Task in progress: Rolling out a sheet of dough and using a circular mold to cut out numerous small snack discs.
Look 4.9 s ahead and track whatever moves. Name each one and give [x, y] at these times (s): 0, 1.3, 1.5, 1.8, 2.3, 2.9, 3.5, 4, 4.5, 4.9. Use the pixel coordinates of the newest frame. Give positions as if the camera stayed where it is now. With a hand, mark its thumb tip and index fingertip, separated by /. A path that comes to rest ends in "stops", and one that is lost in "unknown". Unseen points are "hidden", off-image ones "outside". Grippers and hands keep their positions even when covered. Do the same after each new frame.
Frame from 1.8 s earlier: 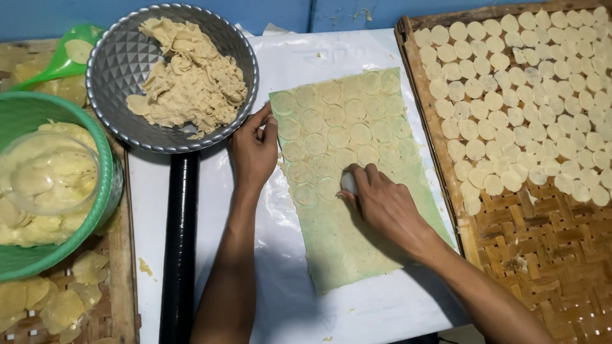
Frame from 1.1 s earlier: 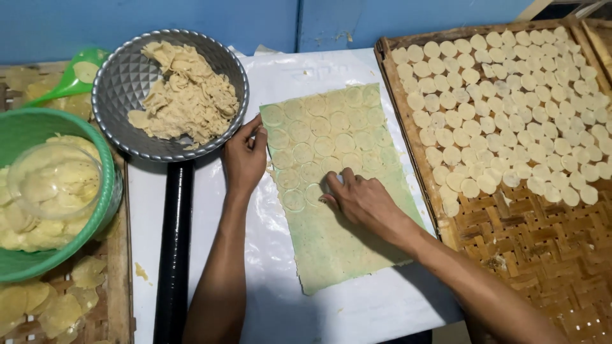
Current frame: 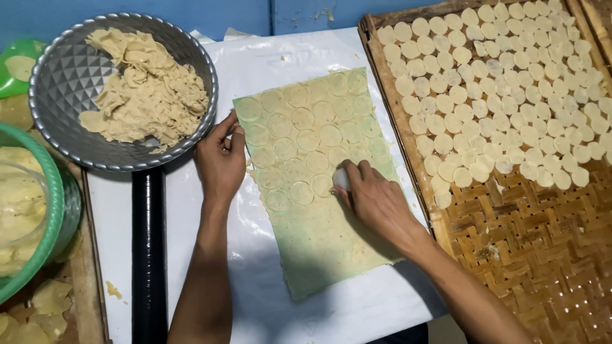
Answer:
small translucent round cutter: [341, 179] [367, 174] [362, 171] [363, 168] [405, 154] [372, 163] [387, 161] [414, 281] [396, 240] [276, 208]
green board with rolled dough sheet: [317, 180] [319, 182] [317, 180] [319, 179] [322, 176] [309, 171] [310, 171] [312, 174] [311, 157] [314, 156]
left hand: [239, 133]/[237, 113] [239, 134]/[237, 115] [239, 134]/[237, 115] [237, 133]/[243, 125] [248, 147]/[243, 123] [234, 134]/[228, 119] [233, 136]/[231, 122] [235, 139]/[234, 126] [233, 138]/[229, 124] [236, 135]/[234, 121]
right hand: [338, 188]/[345, 168] [360, 183]/[370, 166] [354, 176]/[372, 169] [358, 174]/[374, 166] [397, 158]/[409, 149] [368, 170]/[381, 157] [381, 167]/[393, 153] [409, 284]/[406, 269] [384, 241]/[400, 230] [270, 221]/[282, 193]

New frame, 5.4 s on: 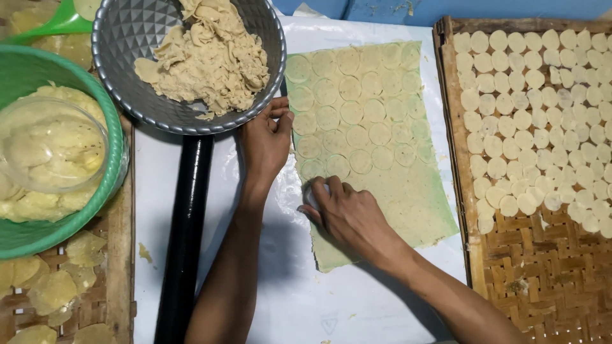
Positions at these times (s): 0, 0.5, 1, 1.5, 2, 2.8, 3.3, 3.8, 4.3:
small translucent round cutter: [314, 194] [354, 192] [340, 186] [341, 189] [369, 190] [360, 185] [396, 188] [379, 178] [380, 176]
left hand: [289, 118]/[290, 104] [290, 116]/[290, 102] [289, 115]/[291, 102] [291, 114]/[292, 100] [286, 112]/[287, 96] [287, 113]/[287, 99] [283, 112]/[281, 96] stops
right hand: [306, 204]/[322, 182] [348, 201]/[360, 178] [330, 192]/[353, 175] [338, 197]/[347, 177] [364, 199]/[373, 177] [352, 193]/[365, 178] [391, 197]/[400, 174] [372, 181]/[390, 172] [371, 182]/[386, 171]

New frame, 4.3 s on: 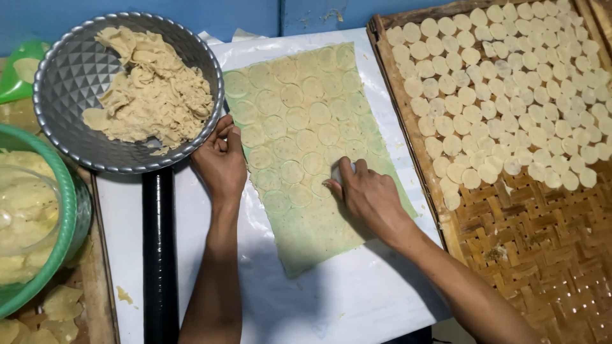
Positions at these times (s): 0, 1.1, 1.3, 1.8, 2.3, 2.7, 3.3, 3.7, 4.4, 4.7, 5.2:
small translucent round cutter: [338, 174] [356, 167] [354, 167] [382, 163] [380, 157] [397, 169] [389, 231] [324, 216] [292, 203] [294, 203] [325, 198]
green board with rolled dough sheet: [312, 156] [308, 152] [307, 153] [307, 153] [308, 151] [310, 156] [317, 136] [322, 138] stops
left hand: [234, 129]/[230, 115] [229, 128]/[224, 115] [228, 128]/[223, 114] [228, 126]/[224, 112] [230, 127]/[225, 113] [227, 125]/[226, 112] [252, 140]/[241, 114] [251, 142]/[243, 116] stops
right hand: [331, 181]/[345, 168] [353, 172]/[363, 165] [347, 171]/[361, 163] [377, 168]/[387, 155] [373, 163]/[388, 156] [389, 176]/[402, 163] [377, 238]/[394, 225] [318, 229]/[334, 198] [287, 211]/[304, 192] [287, 213]/[304, 193] [320, 208]/[331, 186]

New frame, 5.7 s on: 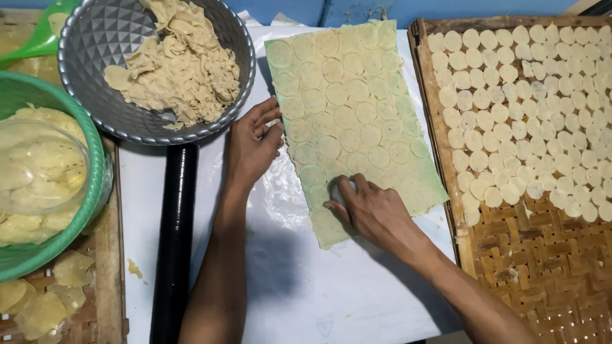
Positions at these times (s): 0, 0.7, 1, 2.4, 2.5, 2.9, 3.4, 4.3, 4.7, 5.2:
small translucent round cutter: [338, 191] [377, 185] [362, 184] [382, 178] [379, 178] [381, 176] [383, 180] [379, 178] [379, 175] [411, 171]
green board with rolled dough sheet: [351, 130] [351, 132] [351, 132] [347, 131] [348, 132] [347, 129] [347, 137] [324, 131] stops
left hand: [279, 128]/[275, 105] [279, 127]/[275, 102] [279, 128]/[275, 103] [277, 125]/[272, 101] [278, 126]/[273, 102] [279, 126]/[273, 102] [281, 130]/[275, 104] [258, 117]/[252, 99] [260, 117]/[254, 99] [263, 115]/[257, 97]
right hand: [333, 202]/[345, 183] [372, 193]/[380, 172] [358, 192]/[365, 173] [379, 186]/[384, 169] [376, 184]/[386, 170] [376, 183]/[388, 171] [378, 186]/[385, 173] [376, 187]/[382, 168] [375, 181]/[385, 169] [406, 180]/[415, 162]

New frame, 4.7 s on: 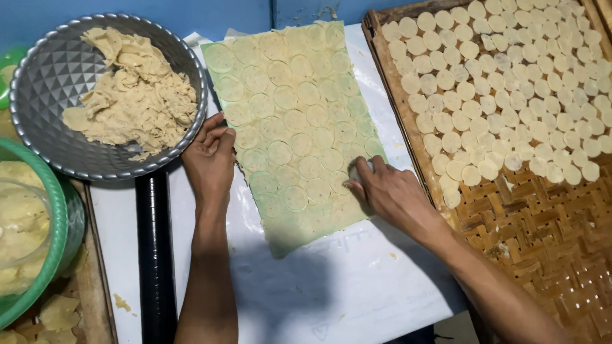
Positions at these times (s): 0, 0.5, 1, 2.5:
small translucent round cutter: [356, 173] [388, 165] [378, 164] [305, 222]
green board with rolled dough sheet: [295, 136] [296, 136] [295, 135] [304, 125]
right hand: [352, 179]/[362, 166] [384, 174]/[391, 155] [372, 169]/[388, 160] [299, 236]/[312, 203]

